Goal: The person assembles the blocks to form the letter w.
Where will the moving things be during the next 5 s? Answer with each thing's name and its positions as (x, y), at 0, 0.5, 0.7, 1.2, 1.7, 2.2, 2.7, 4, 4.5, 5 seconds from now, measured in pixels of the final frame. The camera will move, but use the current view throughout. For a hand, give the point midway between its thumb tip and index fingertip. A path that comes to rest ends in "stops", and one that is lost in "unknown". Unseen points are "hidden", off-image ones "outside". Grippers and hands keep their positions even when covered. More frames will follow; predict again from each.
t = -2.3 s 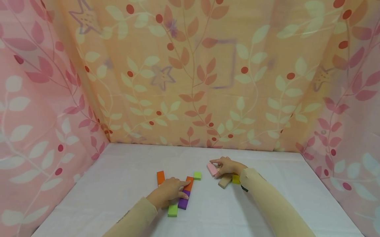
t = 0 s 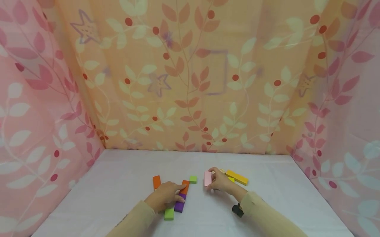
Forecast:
pink block: (208, 178) (207, 182) (206, 183) (204, 188) stops
left hand: (184, 196) (184, 196) (184, 195) (184, 196) (184, 196) (184, 196) (184, 196) (184, 195) (188, 190) (194, 190)
right hand: (206, 182) (206, 184) (205, 186) (202, 190) (201, 189) (201, 188) (200, 187) (207, 182) (223, 178) (226, 179)

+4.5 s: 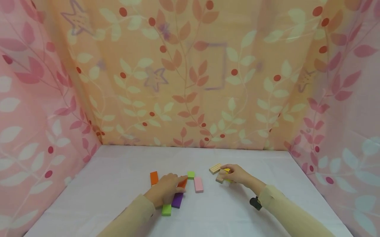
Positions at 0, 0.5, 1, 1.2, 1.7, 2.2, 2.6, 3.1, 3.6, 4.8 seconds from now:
plain wooden block: (221, 177) (221, 177) (221, 176) (221, 176) (221, 175) (222, 177) (219, 181) (211, 195) (208, 199) (200, 203)
right hand: (221, 174) (223, 175) (221, 176) (221, 177) (221, 178) (222, 179) (218, 183) (211, 197) (208, 200) (198, 205)

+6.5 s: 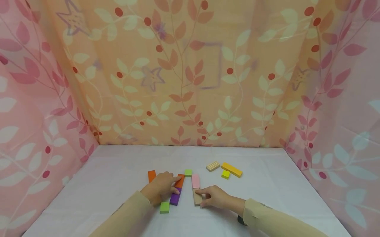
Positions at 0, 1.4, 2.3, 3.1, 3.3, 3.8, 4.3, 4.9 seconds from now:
small yellow square block: (226, 174) (225, 174) (226, 179) (217, 193) (215, 197) (211, 204) (209, 207) (207, 208)
left hand: (179, 188) (197, 190) stops
right hand: (196, 200) (226, 176) (227, 182) (218, 193) (216, 197) (211, 204) (208, 206) (206, 208)

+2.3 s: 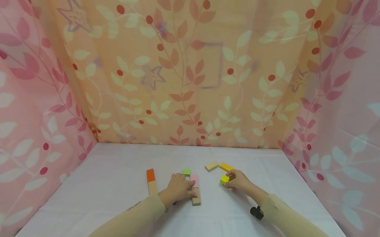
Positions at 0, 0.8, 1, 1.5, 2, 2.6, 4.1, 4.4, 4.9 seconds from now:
small yellow square block: (224, 179) (216, 193) (213, 197) (210, 204) (208, 207) stops
right hand: (225, 182) (217, 193) (214, 196) (209, 203) (207, 206) (205, 207) (215, 191) (220, 179) (231, 169)

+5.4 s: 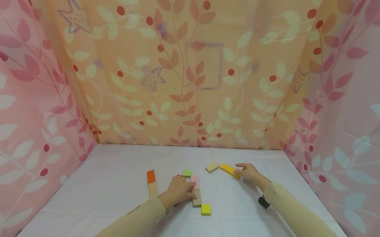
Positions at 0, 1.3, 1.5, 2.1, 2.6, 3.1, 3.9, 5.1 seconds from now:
long yellow block: (230, 171) (233, 171) (234, 171) (237, 176) (233, 181) (224, 190) (219, 194) (217, 196)
right hand: (235, 170) (238, 177) (239, 175) (243, 170) (237, 174) (226, 183) (220, 189) (220, 177)

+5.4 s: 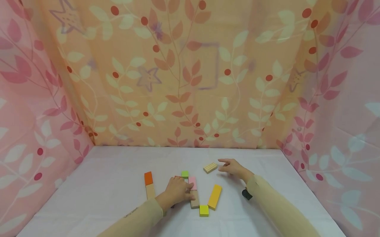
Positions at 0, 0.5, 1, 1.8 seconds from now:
striped wooden block: (210, 167) (211, 167) (214, 168) (219, 176)

